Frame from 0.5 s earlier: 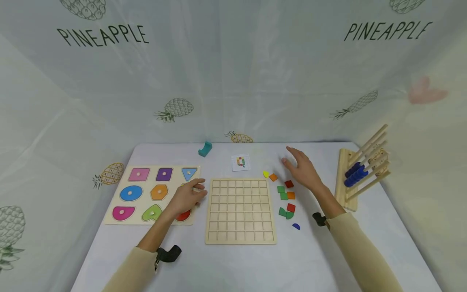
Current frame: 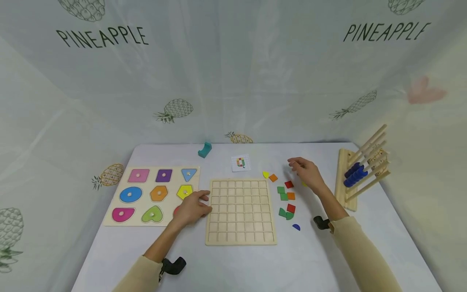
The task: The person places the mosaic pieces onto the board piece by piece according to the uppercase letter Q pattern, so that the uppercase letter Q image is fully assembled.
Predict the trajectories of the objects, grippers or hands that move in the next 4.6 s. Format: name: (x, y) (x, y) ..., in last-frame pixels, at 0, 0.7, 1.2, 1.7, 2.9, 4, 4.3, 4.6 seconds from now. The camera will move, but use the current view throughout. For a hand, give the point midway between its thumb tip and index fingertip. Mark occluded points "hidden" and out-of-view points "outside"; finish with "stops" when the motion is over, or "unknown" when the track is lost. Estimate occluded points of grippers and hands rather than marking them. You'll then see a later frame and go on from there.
yellow quarter-circle mosaic piece: (266, 174) (266, 174) (264, 173) (264, 174) (264, 174) (243, 180) (235, 188) (232, 191)
right hand: (292, 162) (272, 172) (265, 175) (264, 175) (265, 173) (246, 180) (237, 186) (233, 190)

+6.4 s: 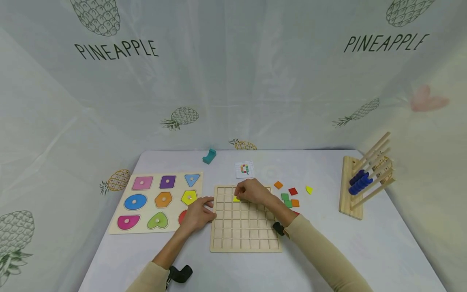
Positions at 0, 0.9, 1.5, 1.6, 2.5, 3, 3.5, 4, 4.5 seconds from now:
red square mosaic piece: (293, 191) (293, 191) (293, 191) (293, 191) (293, 191) (293, 192) (293, 192) (293, 193) (281, 189)
right hand: (237, 199) (239, 197) (244, 198) (241, 200) (247, 197) (285, 191) (297, 194) (297, 195) (287, 190)

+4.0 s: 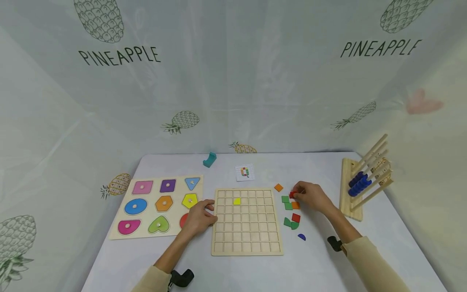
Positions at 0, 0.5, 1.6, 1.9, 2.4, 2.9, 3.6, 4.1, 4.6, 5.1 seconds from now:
red square mosaic piece: (293, 195) (281, 191) (258, 193) (252, 195) (245, 200) stops
right hand: (297, 197) (287, 192) (260, 193) (254, 195) (247, 201) (246, 202) (245, 202) (257, 197) (282, 193) (297, 196)

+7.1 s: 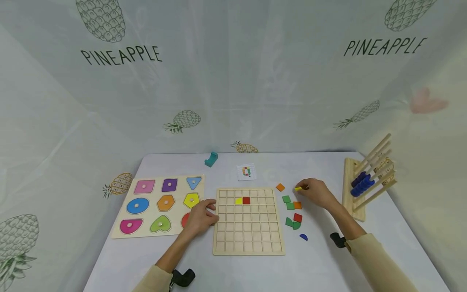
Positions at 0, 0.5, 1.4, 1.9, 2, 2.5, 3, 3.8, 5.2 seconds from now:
yellow quarter-circle mosaic piece: (298, 189) (285, 187) (270, 187) (267, 190) (266, 190) (261, 194) (255, 201) stops
right hand: (301, 192) (287, 191) (272, 187) (269, 191) (267, 192) (263, 195) (256, 201) (254, 201) (272, 191)

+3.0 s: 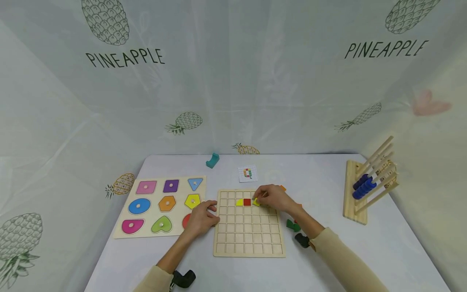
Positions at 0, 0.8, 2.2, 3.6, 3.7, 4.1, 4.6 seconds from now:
right hand: (257, 202) (255, 202) (273, 193) (290, 203) (291, 203) (292, 204) (287, 200)

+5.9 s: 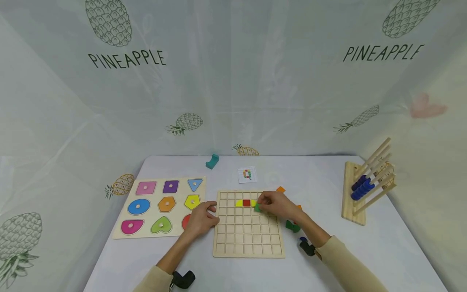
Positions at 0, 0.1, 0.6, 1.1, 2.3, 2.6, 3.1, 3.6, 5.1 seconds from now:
right hand: (261, 209) (259, 210) (257, 213) (258, 212) (257, 213) (256, 213) (265, 208) (282, 209) (293, 212)

